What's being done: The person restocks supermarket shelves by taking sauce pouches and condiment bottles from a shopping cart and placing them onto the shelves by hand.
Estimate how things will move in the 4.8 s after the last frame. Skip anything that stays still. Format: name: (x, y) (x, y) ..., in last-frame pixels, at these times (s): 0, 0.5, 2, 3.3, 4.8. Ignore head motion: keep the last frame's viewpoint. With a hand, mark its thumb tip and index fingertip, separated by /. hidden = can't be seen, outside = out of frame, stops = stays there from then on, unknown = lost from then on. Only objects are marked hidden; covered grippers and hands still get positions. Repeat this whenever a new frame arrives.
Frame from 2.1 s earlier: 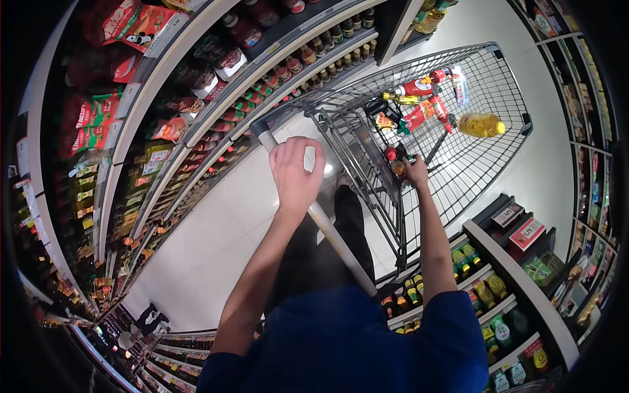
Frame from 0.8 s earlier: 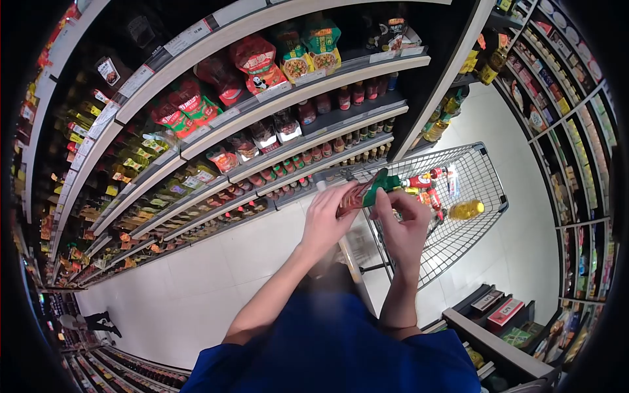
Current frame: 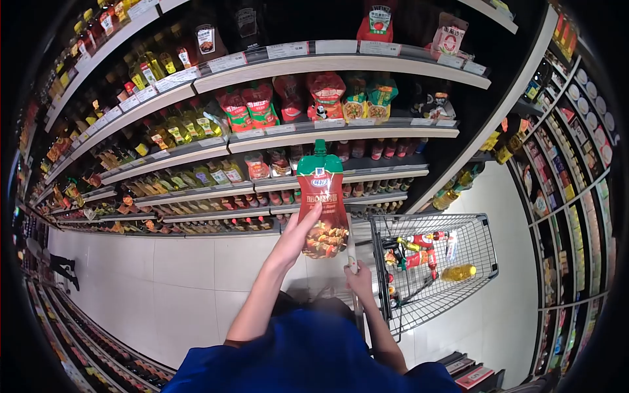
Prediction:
metal shopping cart: (430, 265) (433, 269) (457, 263) (447, 260) (434, 265)
brown sauce pouch with green top: (322, 204) (267, 214) (312, 190) (339, 191) (325, 195)
left hand: (316, 204)/(325, 201) (263, 215)/(275, 210) (301, 186)/(324, 186) (324, 185)/(348, 193) (329, 201)/(339, 201)
right hand: (345, 268)/(348, 266) (354, 268)/(357, 270) (398, 263)/(412, 254) (389, 258)/(399, 244) (374, 261)/(383, 251)

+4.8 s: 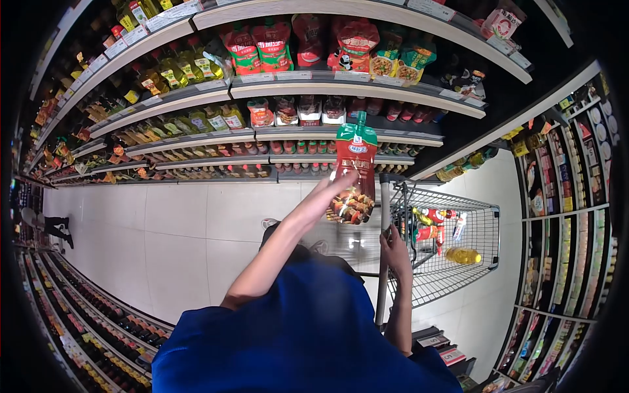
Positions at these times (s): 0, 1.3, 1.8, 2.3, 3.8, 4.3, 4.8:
metal shopping cart: (440, 251) (433, 226) (433, 226) (433, 226) (442, 235) (437, 225) (427, 213)
brown sauce pouch with green top: (355, 172) (328, 178) (322, 111) (325, 114) (334, 106) stops
left hand: (353, 174)/(362, 172) (305, 190)/(301, 165) (263, 203)/(261, 195) unknown
right hand: (382, 237)/(391, 226) (309, 168)/(327, 164) (301, 106)/(317, 101) (308, 111)/(321, 103) (409, 253)/(411, 251) (407, 242)/(411, 248) (410, 231)/(404, 238)

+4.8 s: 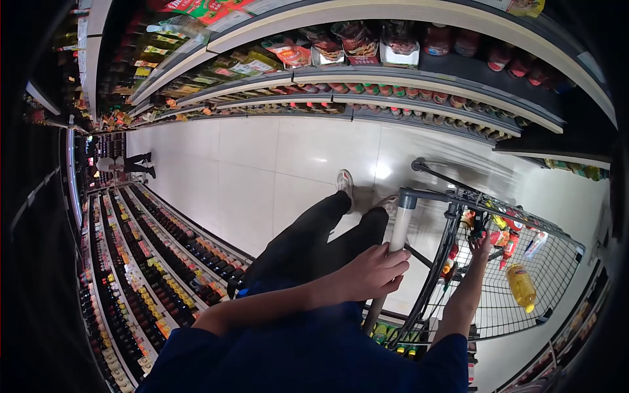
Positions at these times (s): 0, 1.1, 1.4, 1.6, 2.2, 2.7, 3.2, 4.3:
metal shopping cart: (496, 270) (475, 276) (469, 302) (461, 316) (457, 347) stops
red pasta sauce pouch with green top: (474, 223) (475, 251) (465, 274) (461, 298) (197, 371) (224, 364) (228, 355) (221, 355)
left hand: (397, 278)/(399, 271) (370, 281)/(371, 273) (361, 293)/(367, 280) (357, 301)/(365, 286) (295, 225)/(345, 264) (284, 303)/(313, 282) (304, 313)/(323, 290) (311, 314)/(329, 294)
right hand: (489, 228)/(481, 233) (485, 247)/(482, 252) (482, 262)/(479, 263) (490, 280)/(490, 274) (357, 341)/(360, 326) (387, 282)/(342, 268) (320, 286)/(320, 259) (311, 289)/(312, 264)

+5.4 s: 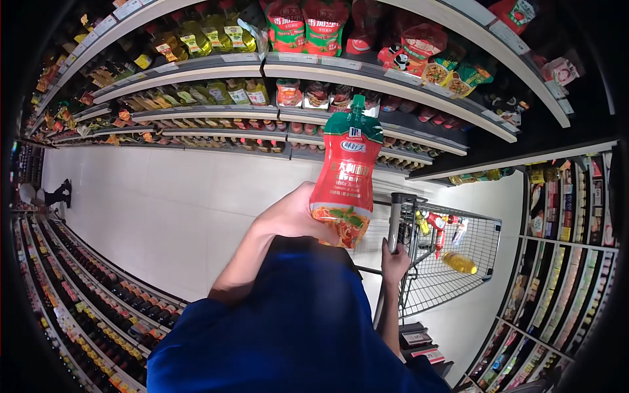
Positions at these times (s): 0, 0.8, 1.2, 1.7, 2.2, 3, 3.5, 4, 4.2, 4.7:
metal shopping cart: (444, 255) (462, 264) (472, 266) stops
red pasta sauce pouch with green top: (347, 177) (329, 124) (401, 140) (473, 170) (493, 168) (528, 116) (521, 114) stops
left hand: (335, 242)/(353, 205) (304, 128)/(318, 155) (389, 145)/(396, 161) (471, 202)/(463, 190) (481, 189)/(477, 161) (441, 197)/(434, 186) (439, 200)/(435, 194) (431, 197)/(428, 192) (418, 195)/(418, 189) (408, 195)/(409, 189)
right hand: (386, 241)/(392, 253) (426, 269)/(431, 278) (449, 223)/(457, 219) (481, 184)/(482, 167) (495, 169)/(505, 162) (522, 113)/(529, 118) (523, 127)/(536, 125) (498, 222)/(506, 222) (469, 256)/(469, 263) (463, 249)/(463, 259)

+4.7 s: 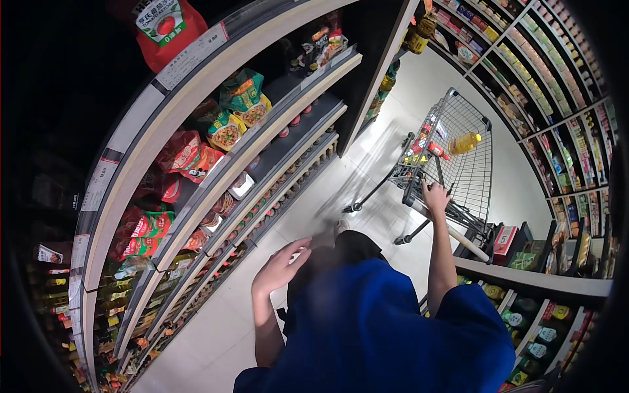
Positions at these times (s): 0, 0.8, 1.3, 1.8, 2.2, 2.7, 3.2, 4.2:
metal shopping cart: (452, 167) (428, 186) (428, 193) (427, 192) (428, 186) (434, 175) stops
red ketchup squeeze bottle: hidden (416, 200) (409, 210) (408, 207) (410, 197) (434, 195) (361, 347) (290, 223)
left hand: (310, 253)/(310, 240) (386, 195)/(375, 191) (377, 192)/(373, 191) (378, 196)/(373, 194) (387, 204)/(371, 200) (384, 238)/(372, 224) (350, 345)/(375, 334) (311, 237)/(289, 228)
right hand: (423, 183)/(434, 186) (421, 191)/(425, 187) (401, 203)/(410, 207) (402, 204)/(411, 209) (410, 198)/(417, 204) (439, 207)/(445, 196) (383, 357)/(365, 339) (288, 202)/(272, 198)

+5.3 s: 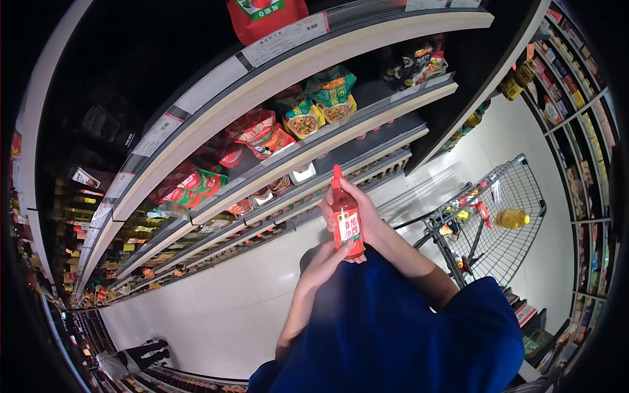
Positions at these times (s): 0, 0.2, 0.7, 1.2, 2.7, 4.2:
red ketchup squeeze bottle: (346, 218) (342, 218) (345, 216) (344, 209) (335, 225) (405, 140)
left hand: (349, 239)/(360, 248) (346, 239)/(357, 249) (342, 231)/(357, 239) (352, 235)/(354, 233) (342, 249)/(343, 246) (324, 258)/(328, 254)
right hand: (342, 178)/(334, 203) (334, 180)/(329, 205) (341, 180)/(331, 198) (339, 187)/(333, 196) (328, 218)/(330, 217) (398, 140)/(407, 137)

